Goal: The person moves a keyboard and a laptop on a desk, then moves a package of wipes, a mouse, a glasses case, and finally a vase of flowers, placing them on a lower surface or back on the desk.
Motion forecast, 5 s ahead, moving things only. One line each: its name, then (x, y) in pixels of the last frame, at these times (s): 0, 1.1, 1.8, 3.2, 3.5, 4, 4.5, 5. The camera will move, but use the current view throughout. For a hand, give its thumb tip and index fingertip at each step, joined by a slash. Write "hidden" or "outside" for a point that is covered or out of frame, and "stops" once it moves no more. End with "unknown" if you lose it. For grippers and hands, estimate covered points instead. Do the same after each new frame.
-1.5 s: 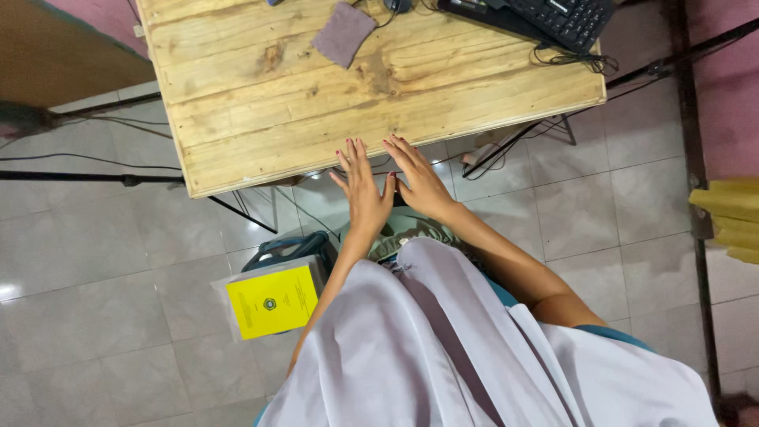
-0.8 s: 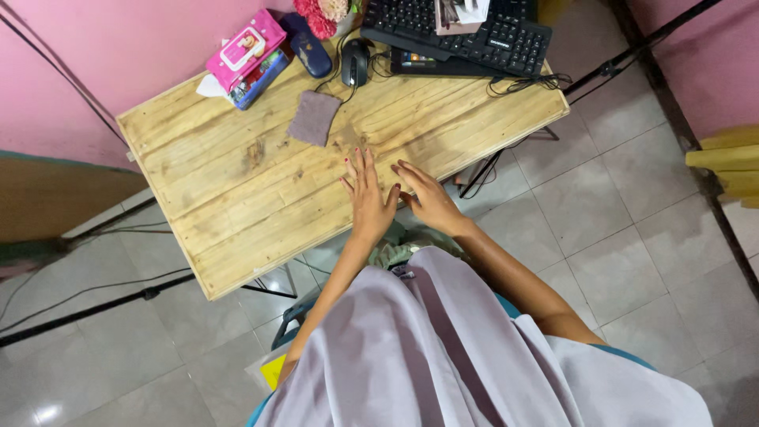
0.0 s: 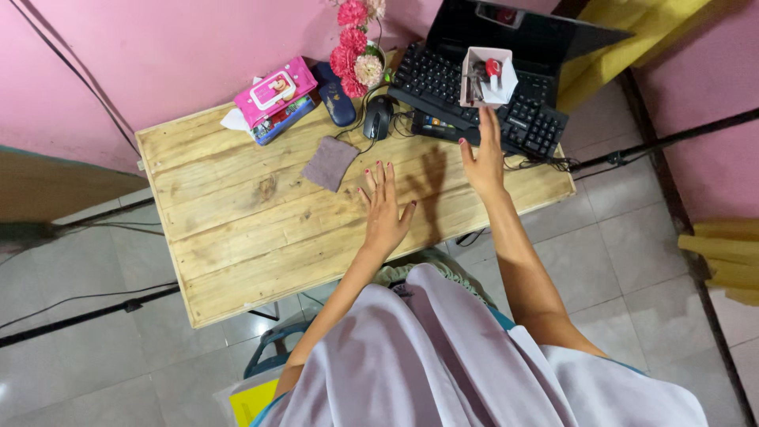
pink organizer box with small items: (487, 77) (483, 78) (462, 114) (293, 189) stops
black external keyboard: (477, 104) (477, 104) (477, 104) (477, 104) (477, 104) (478, 103) (475, 107) (480, 139)
left hand: (414, 203)/(386, 164) (388, 193)/(363, 161) (396, 202)/(373, 168) (349, 232)/(307, 207) (388, 191)/(356, 158) (407, 108)/(394, 76) (406, 77)/(395, 61) (409, 131)/(398, 114)
right hand: (464, 141)/(485, 105) (470, 104)/(471, 97) (456, 142)/(455, 139) (324, 210)/(312, 205) (405, 179)/(399, 173) (550, 147)/(567, 135) (548, 137)/(559, 133) (562, 153)/(569, 149)

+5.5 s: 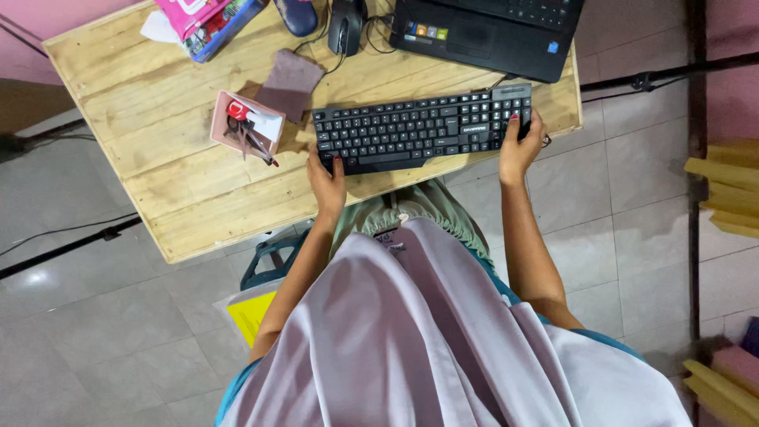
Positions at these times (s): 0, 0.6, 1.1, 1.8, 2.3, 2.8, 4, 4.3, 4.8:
black external keyboard: (421, 128) (400, 131) stops
left hand: (337, 160)/(316, 144) (338, 167)/(303, 143) (384, 66)/(376, 21) (382, 20)/(387, 13) stops
right hand: (516, 118)/(530, 106) (488, 124)/(505, 108) (435, 65)/(439, 37) (403, 53)/(414, 9) stops

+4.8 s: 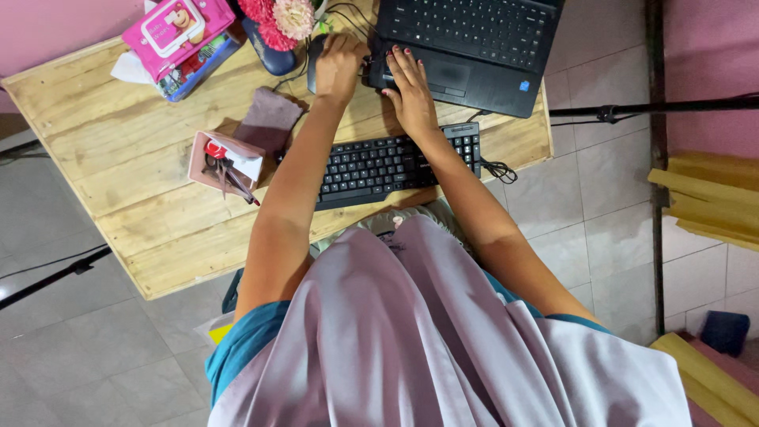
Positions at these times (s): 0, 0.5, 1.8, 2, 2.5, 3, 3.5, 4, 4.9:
black wired mouse: (317, 63) (317, 63) (317, 63) (317, 63) (317, 63) (317, 63) (317, 63) (289, 86) (291, 101)
left hand: (358, 56)/(364, 52) (359, 58)/(366, 55) (359, 53)/(365, 50) (356, 57)/(363, 51) (356, 59)/(362, 51) (357, 57)/(364, 52) (344, 50)/(351, 38) (321, 98)/(333, 89) (369, 69)/(366, 35)
right hand: (385, 89)/(389, 53) (385, 91)/(390, 56) (387, 87)/(390, 50) (387, 87)/(390, 50) (386, 89)/(390, 52) (387, 91)/(391, 53) (385, 88)/(390, 51) (385, 88)/(387, 51) (531, 68)/(536, 53)

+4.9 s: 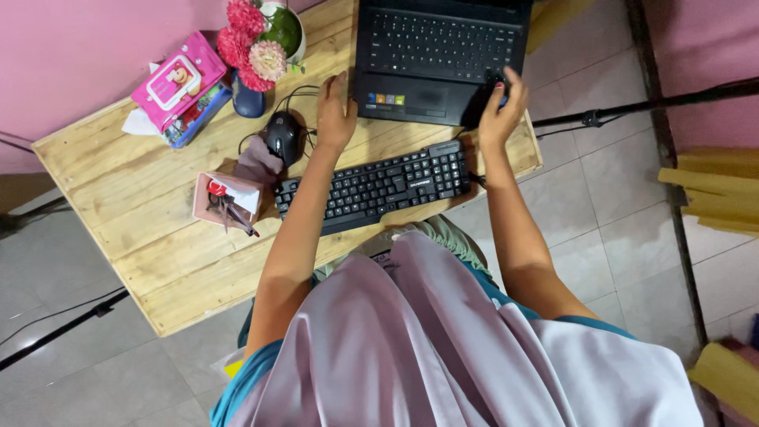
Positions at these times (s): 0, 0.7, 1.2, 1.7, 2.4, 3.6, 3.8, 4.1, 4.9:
black laptop: (439, 53) (444, 58) (443, 62) (428, 90) (333, 268) (290, 403) (285, 422) (286, 426) (267, 391)
left hand: (349, 102)/(343, 73) (362, 51)/(345, 53) (363, 55)/(357, 67) (335, 106)/(331, 111) (273, 344)/(277, 340) outside outside outside outside
right hand: (500, 85)/(502, 71) (523, 40)/(519, 48) (524, 41)/(520, 51) (517, 47)/(512, 53) (375, 184)/(377, 192) (240, 337)/(250, 328) (242, 361)/(241, 355) (252, 372)/(249, 366) (241, 347)/(239, 343)

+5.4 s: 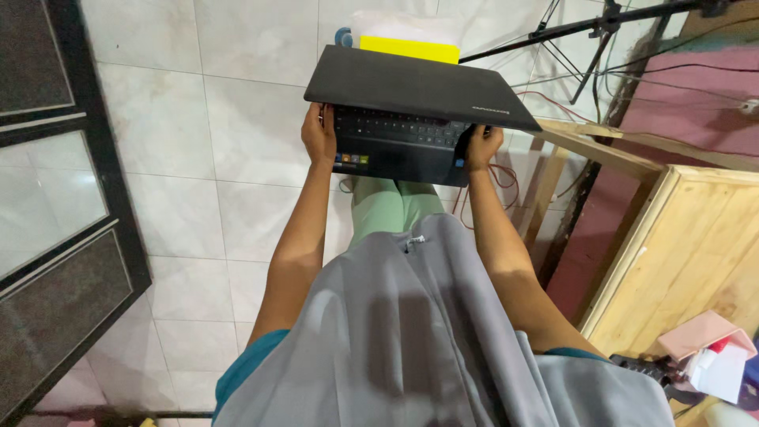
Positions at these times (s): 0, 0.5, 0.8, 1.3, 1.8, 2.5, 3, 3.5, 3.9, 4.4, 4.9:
black external keyboard: (638, 368) (638, 368) (638, 368) (638, 368) (638, 368) (638, 368) (638, 368) (638, 368) (638, 368) (638, 368) (576, 396)
left hand: (328, 106)/(327, 97) (329, 102)/(326, 93) (327, 102)/(325, 95) (330, 102)/(328, 96) (331, 101)/(326, 95) (378, 223)/(359, 183) (398, 224)/(391, 182) (450, 253)/(461, 217) (556, 334)/(607, 315) (603, 399)/(655, 399) (626, 389)/(670, 384)
right hand: (483, 115)/(483, 111) (477, 108)/(476, 107) (475, 106)/(475, 108) (477, 107)/(475, 106) (473, 104)/(477, 101) (446, 224)/(466, 194) (514, 249)/(553, 230) (545, 283)/(596, 272) (602, 358)/(658, 358) outside outside

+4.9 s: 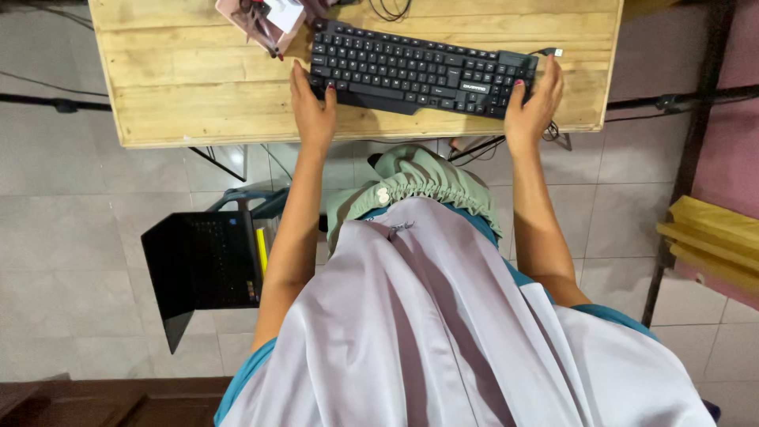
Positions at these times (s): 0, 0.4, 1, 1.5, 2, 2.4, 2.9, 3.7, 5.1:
black external keyboard: (421, 75) (423, 78) (402, 102) (384, 112) (384, 114) (384, 115) (378, 114) (290, 203) (222, 263)
left hand: (330, 88)/(294, 60) (329, 88)/(301, 67) (304, 138)/(288, 128) (291, 154)/(275, 144) (294, 159)/(278, 149) (296, 160)/(279, 149) (293, 166)/(276, 154) (268, 292)/(251, 293) (223, 330)/(218, 334)
right hand: (521, 84)/(550, 54) (523, 86)/(534, 89) (507, 61)/(507, 73) (480, 70)/(480, 68) (489, 63)/(487, 63) (484, 74)/(497, 78) (473, 66)/(477, 75) (293, 131)/(298, 127) (178, 222)/(180, 215)

